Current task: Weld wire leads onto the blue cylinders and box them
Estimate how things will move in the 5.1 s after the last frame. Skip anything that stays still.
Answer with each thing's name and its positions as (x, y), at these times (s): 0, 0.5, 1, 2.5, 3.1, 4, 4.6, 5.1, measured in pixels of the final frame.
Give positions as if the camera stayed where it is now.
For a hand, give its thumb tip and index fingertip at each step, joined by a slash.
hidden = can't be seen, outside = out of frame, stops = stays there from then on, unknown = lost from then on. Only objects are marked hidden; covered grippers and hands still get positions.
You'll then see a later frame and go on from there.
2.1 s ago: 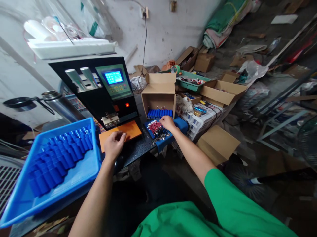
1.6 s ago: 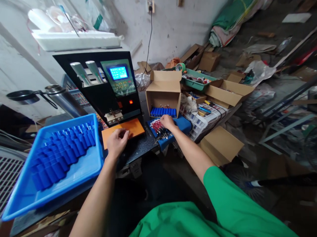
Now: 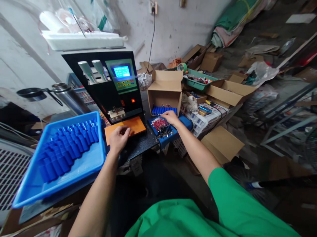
blue cylinder: hidden hidden hidden hidden hidden (65, 169) (127, 129) (121, 132)
thin wire lead: (161, 116) (147, 126) (145, 131) (137, 141) (128, 148) (136, 147) (141, 136) (140, 135)
left hand: (130, 128)/(128, 128) (147, 128)/(146, 124) (143, 129)/(142, 130) (137, 142)/(136, 143) (121, 154)/(121, 151) (74, 165)/(68, 163) (129, 129)/(125, 128) (124, 126)/(122, 125)
right hand: (161, 115)/(162, 118) (148, 125)/(149, 126) (149, 131)/(149, 133) (136, 136)/(138, 137) (134, 147)/(138, 148) (140, 142)/(143, 145) (143, 131)/(146, 134) (141, 130)/(144, 133)

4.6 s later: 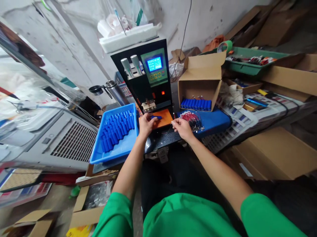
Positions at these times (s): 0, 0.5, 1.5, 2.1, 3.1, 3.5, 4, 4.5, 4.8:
thin wire lead: (167, 126) (167, 125) (156, 113) (154, 112) (154, 113) (156, 115) (156, 115) stops
left hand: (157, 117)/(153, 116) (153, 115)/(151, 113) (156, 117)/(156, 113) (156, 117)/(156, 114) (156, 116)/(156, 114) (156, 117)/(156, 117) (150, 119)/(150, 117) (153, 122)/(153, 124) (156, 117)/(155, 120)
right hand: (170, 120)/(173, 124) (168, 120)/(171, 123) (155, 109)/(157, 112) (153, 110)/(155, 113) (153, 111)/(155, 113) (156, 111)/(158, 115) (156, 111)/(159, 115) (156, 111)/(159, 116) (156, 116)/(159, 116)

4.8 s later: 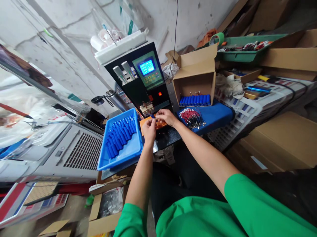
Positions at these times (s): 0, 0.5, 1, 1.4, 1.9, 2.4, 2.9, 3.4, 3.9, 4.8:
left hand: (155, 118)/(155, 121) (154, 121)/(153, 121) (158, 124)/(156, 116) stops

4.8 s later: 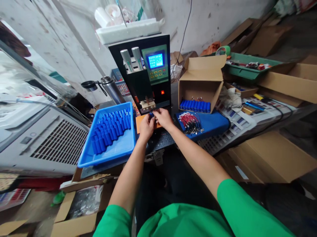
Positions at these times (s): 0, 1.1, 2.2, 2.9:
blue cylinder: (152, 115) (159, 116) (209, 101) (210, 106)
thin wire lead: (153, 113) (163, 112) (207, 97) hidden

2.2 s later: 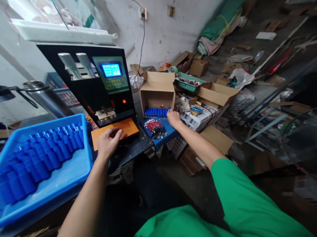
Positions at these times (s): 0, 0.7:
right hand: (170, 114)/(169, 111) (133, 148)/(133, 148)

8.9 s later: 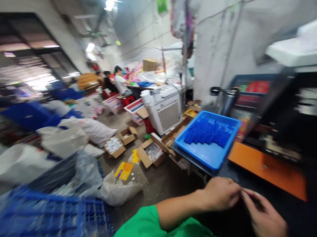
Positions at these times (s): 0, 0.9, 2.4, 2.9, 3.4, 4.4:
thin wire lead: (242, 190) (272, 172) (272, 155) (289, 157) (286, 148) (277, 145)
blue cylinder: hidden hidden (214, 133) (266, 146) (269, 145) (265, 145)
left hand: (241, 198)/(239, 194) (270, 173)/(261, 171) (215, 136)/(218, 133) (271, 149)/(267, 145) (279, 152)/(275, 150) (278, 152)/(277, 150)

